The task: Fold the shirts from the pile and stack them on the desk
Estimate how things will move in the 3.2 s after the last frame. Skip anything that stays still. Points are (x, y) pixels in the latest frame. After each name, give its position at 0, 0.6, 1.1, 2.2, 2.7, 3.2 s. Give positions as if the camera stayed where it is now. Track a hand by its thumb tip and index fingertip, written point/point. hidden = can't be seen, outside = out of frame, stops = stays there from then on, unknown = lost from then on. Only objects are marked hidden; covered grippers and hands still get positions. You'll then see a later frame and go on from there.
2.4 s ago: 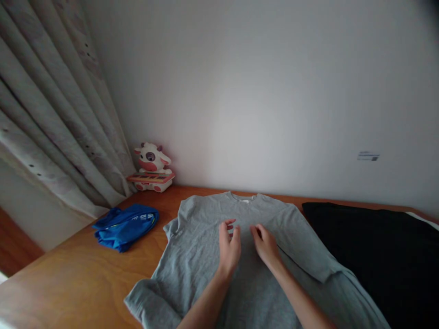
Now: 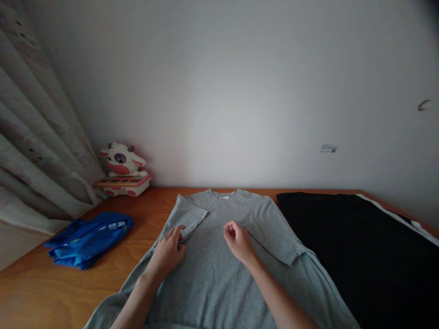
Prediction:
gray T-shirt: (223, 265) (214, 262) (214, 264) (231, 259) stops
left hand: (178, 244)/(186, 228) (176, 248)/(185, 233) (177, 246)/(187, 231) (179, 234)/(182, 227) (191, 217)/(191, 213) (197, 208)/(192, 203)
right hand: (226, 231)/(225, 229) (207, 212)/(213, 214) (207, 211)/(210, 212) (186, 247)/(188, 235) (186, 247)/(188, 235) (187, 245)/(190, 232)

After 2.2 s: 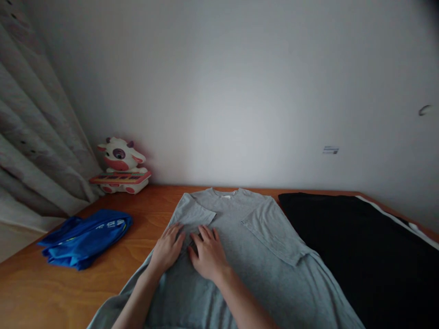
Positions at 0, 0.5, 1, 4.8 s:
gray T-shirt: (230, 260) (230, 260) (230, 260) (221, 255)
left hand: (180, 234)/(183, 226) (193, 216)/(192, 212) (199, 207)/(193, 202) unknown
right hand: (189, 247)/(190, 235) (188, 248)/(190, 235) (190, 245)/(192, 232) (346, 284)/(339, 286)

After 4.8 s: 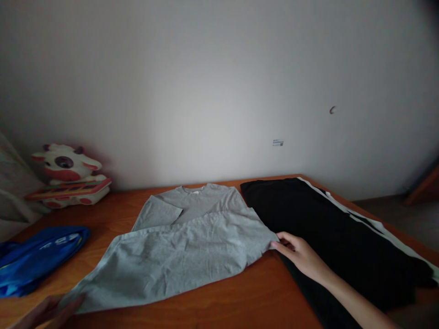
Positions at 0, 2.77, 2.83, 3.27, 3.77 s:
gray T-shirt: (192, 247) (193, 260) (193, 261) (192, 252) (194, 241)
right hand: (271, 241)/(271, 245) (273, 219)/(267, 220) (270, 219)/(265, 220) (255, 203)/(252, 202) (243, 199)/(243, 188)

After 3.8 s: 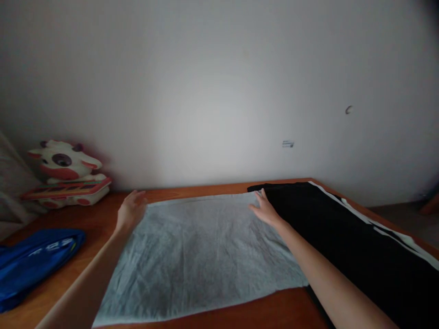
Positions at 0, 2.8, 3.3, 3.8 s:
gray T-shirt: (199, 251) (204, 287) stops
left hand: (149, 197)/(147, 194) (209, 324)/(216, 290) unknown
right hand: (251, 203)/(251, 192) (216, 323)/(213, 289) outside/(263, 287) outside/(261, 286)

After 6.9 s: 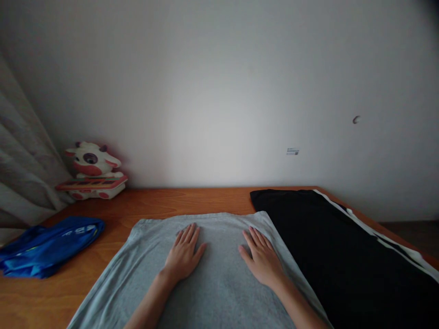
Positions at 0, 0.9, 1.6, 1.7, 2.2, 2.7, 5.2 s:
gray T-shirt: (206, 269) (206, 269) (206, 269) (206, 269) (206, 269) (206, 269) (323, 255)
left hand: (205, 246)/(201, 229) (194, 236)/(193, 230) (198, 240)/(199, 229) (198, 240)/(198, 229) (173, 232)/(168, 222) (161, 225)/(151, 223) unknown
right hand: (240, 247)/(244, 231) (240, 247)/(244, 231) (208, 243)/(205, 228) (207, 242)/(205, 227) (225, 229)/(235, 216) (232, 227)/(241, 216) (401, 261)/(404, 257)

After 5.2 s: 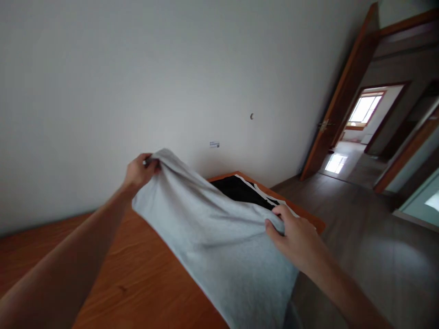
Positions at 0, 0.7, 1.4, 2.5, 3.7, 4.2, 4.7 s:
gray T-shirt: (223, 242) (160, 258) stops
blue printed shirt: hidden hidden hidden hidden outside (42, 308) (53, 325)
right hand: (267, 222)/(269, 217) (202, 246)/(203, 242) (128, 268)/(133, 266) (122, 283)/(131, 280) (131, 263)/(140, 250) (110, 285)/(129, 304) (143, 259)/(151, 248)

